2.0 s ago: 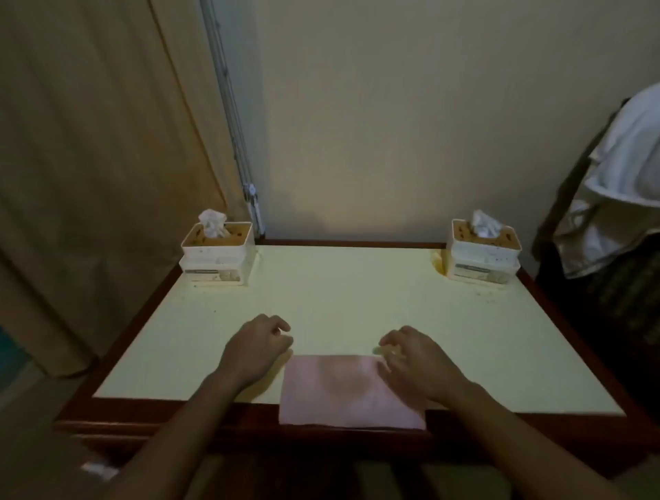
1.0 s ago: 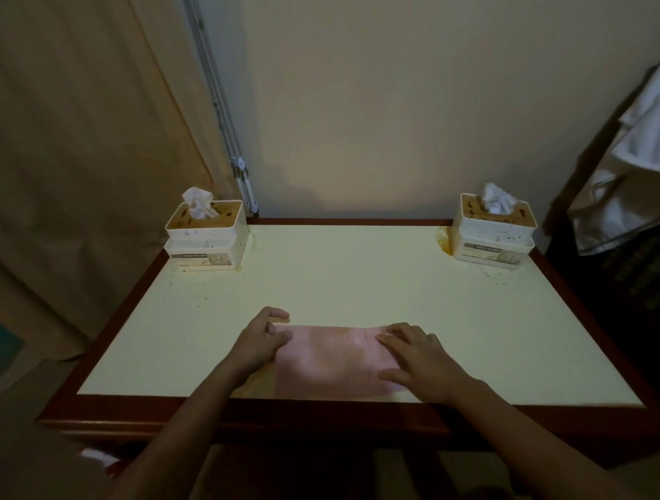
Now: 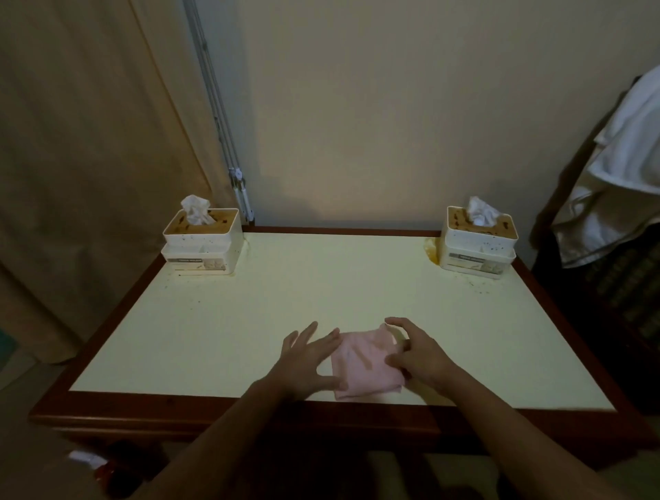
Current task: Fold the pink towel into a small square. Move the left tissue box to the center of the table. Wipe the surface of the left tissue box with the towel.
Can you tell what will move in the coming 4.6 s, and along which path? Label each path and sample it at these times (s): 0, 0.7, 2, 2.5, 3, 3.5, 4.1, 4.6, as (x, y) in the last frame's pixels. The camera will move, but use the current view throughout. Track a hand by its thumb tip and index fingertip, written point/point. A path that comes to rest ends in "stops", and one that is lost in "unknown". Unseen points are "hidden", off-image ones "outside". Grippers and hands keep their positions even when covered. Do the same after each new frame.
white tissue box with wooden lid: (203, 242) (203, 242) (200, 240) (223, 213) (314, 253) (319, 274) stops
left hand: (349, 382)/(340, 331) (332, 380)/(333, 331) unknown
right hand: (393, 364)/(384, 325) (374, 373)/(370, 336) (233, 223)/(226, 232) (266, 199)/(256, 212) (358, 237)/(350, 250) (363, 261)/(353, 275) (352, 329)/(359, 326) (359, 340)/(373, 337)

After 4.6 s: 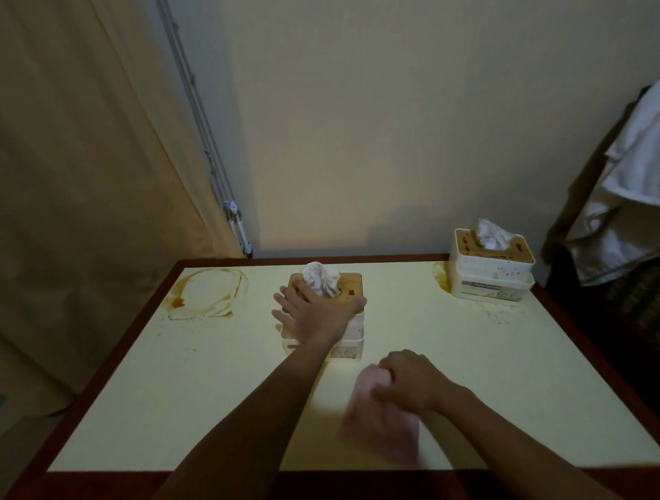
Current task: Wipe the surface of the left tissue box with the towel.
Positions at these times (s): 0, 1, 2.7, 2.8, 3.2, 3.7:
pink towel: (377, 416) hidden (368, 309) (373, 294) (371, 307) (372, 298)
left hand: (365, 297)/(293, 278) (336, 306)/(297, 270) (325, 300)/(293, 269) stops

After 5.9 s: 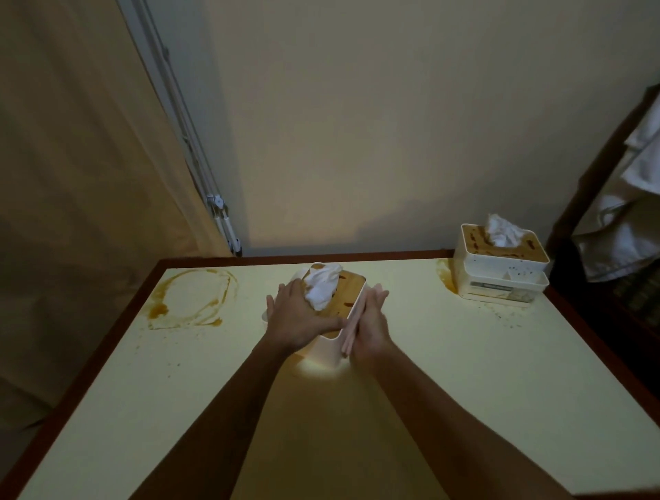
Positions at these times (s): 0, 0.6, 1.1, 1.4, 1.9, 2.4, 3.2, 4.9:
pink towel: (354, 325) (355, 300) (356, 299) (357, 312) (359, 313) (353, 319) (404, 300) (341, 332)
left hand: (347, 316)/(306, 274) (343, 316)/(303, 274) (344, 317)/(303, 273) (343, 320)/(303, 273) (347, 322)/(304, 275) (344, 324)/(306, 277) (356, 266)/(306, 232) (330, 281)/(296, 264)
right hand: (368, 286)/(350, 298) (357, 278)/(342, 284) (358, 275)/(343, 285) (345, 306)/(339, 310) (341, 313)/(346, 310) (352, 306)/(334, 315) (424, 285)/(411, 278) (334, 314)/(338, 319)

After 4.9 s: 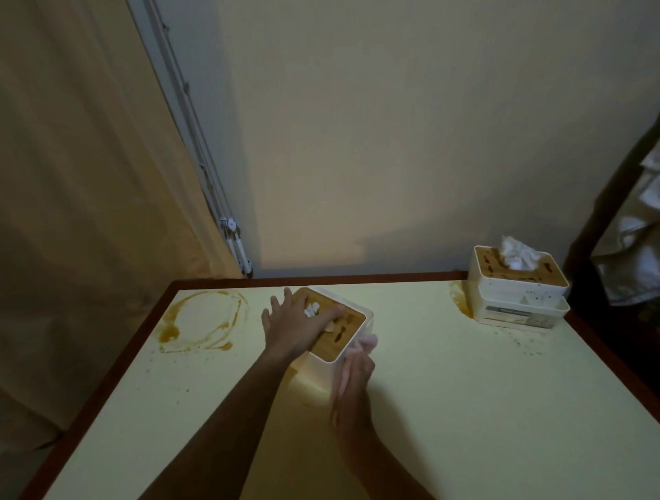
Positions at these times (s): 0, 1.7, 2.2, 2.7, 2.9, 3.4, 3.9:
pink towel: (353, 359) (379, 320) (377, 327) (379, 326) (381, 314) (371, 336) (414, 332)
left hand: (342, 306)/(306, 287) (333, 310)/(323, 293) (334, 311)/(323, 295) (334, 311)/(324, 294) (334, 311)/(325, 294) (336, 316)/(327, 297) (373, 302)/(321, 274)
right hand: (346, 340)/(349, 345) (363, 328)/(368, 325) (362, 319)/(358, 325) (364, 316)/(364, 322) (378, 317)/(365, 321) (369, 304)/(359, 316) (442, 307)/(416, 306)

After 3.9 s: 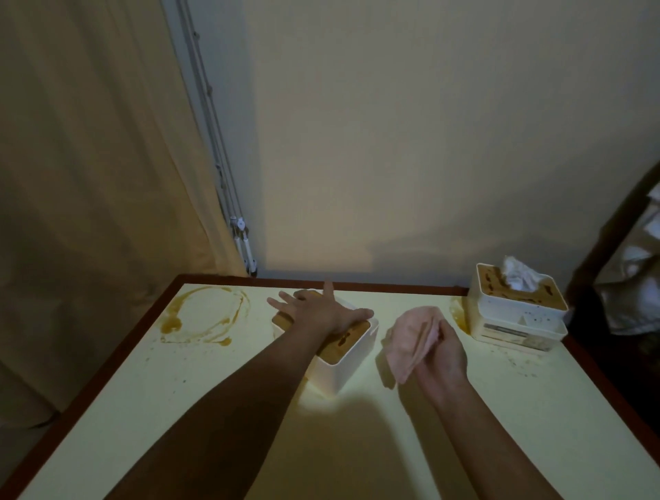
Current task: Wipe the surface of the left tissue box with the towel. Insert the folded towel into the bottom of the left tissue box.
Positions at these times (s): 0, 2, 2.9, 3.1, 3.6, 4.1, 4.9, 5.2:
pink towel: (410, 342) (385, 358) (392, 330) (385, 350) (390, 344) (391, 332) (411, 294) (404, 285)
white tissue box with wooden lid: (330, 342) (343, 336) (340, 336) (339, 336) (341, 336) (341, 337) (343, 336) (342, 343)
left hand: (372, 310)/(324, 279) (353, 343)/(313, 301) (351, 344)/(312, 301) (351, 344)/(309, 299) (352, 345)/(311, 300) (351, 345)/(312, 299) (331, 342)/(339, 275) (358, 273)/(366, 294)
right hand: (439, 320)/(414, 317) (364, 360)/(388, 344) (392, 323)/(383, 329) (375, 343)/(382, 343) (393, 345)/(393, 346) (394, 323)/(382, 326) (438, 275)/(419, 266) (420, 264)/(398, 260)

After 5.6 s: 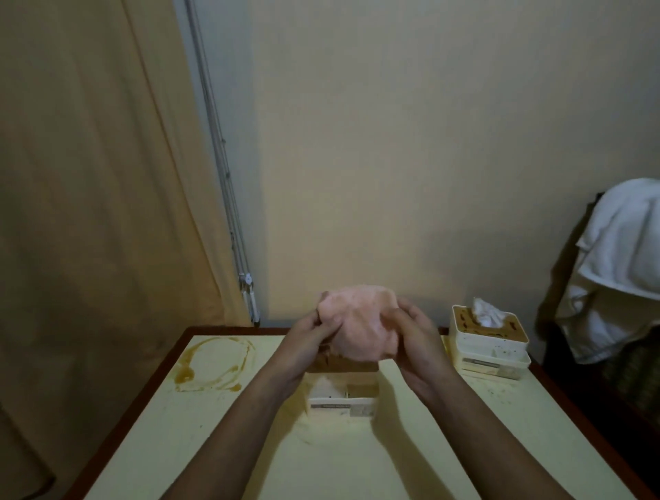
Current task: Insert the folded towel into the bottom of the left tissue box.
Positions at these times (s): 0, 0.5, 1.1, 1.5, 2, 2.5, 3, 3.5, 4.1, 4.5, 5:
pink towel: (358, 322) (349, 351) (340, 347) (342, 350) (336, 377) (324, 384) (324, 390) (321, 388) stops
left hand: (341, 315)/(348, 311) (321, 343)/(314, 309) (312, 334)/(310, 307) (312, 334)/(311, 337) (312, 381)/(314, 372) (311, 354)/(310, 333) (311, 360)/(309, 338) stops
right hand: (383, 314)/(376, 302) (372, 350)/(376, 305) (367, 345)/(368, 312) (372, 343)/(385, 354) (350, 373)/(355, 364) (333, 384)/(332, 376) (333, 384)/(339, 378) (328, 380)/(333, 374) (323, 386)/(332, 377) (317, 388)/(324, 377) (317, 387)/(327, 374)

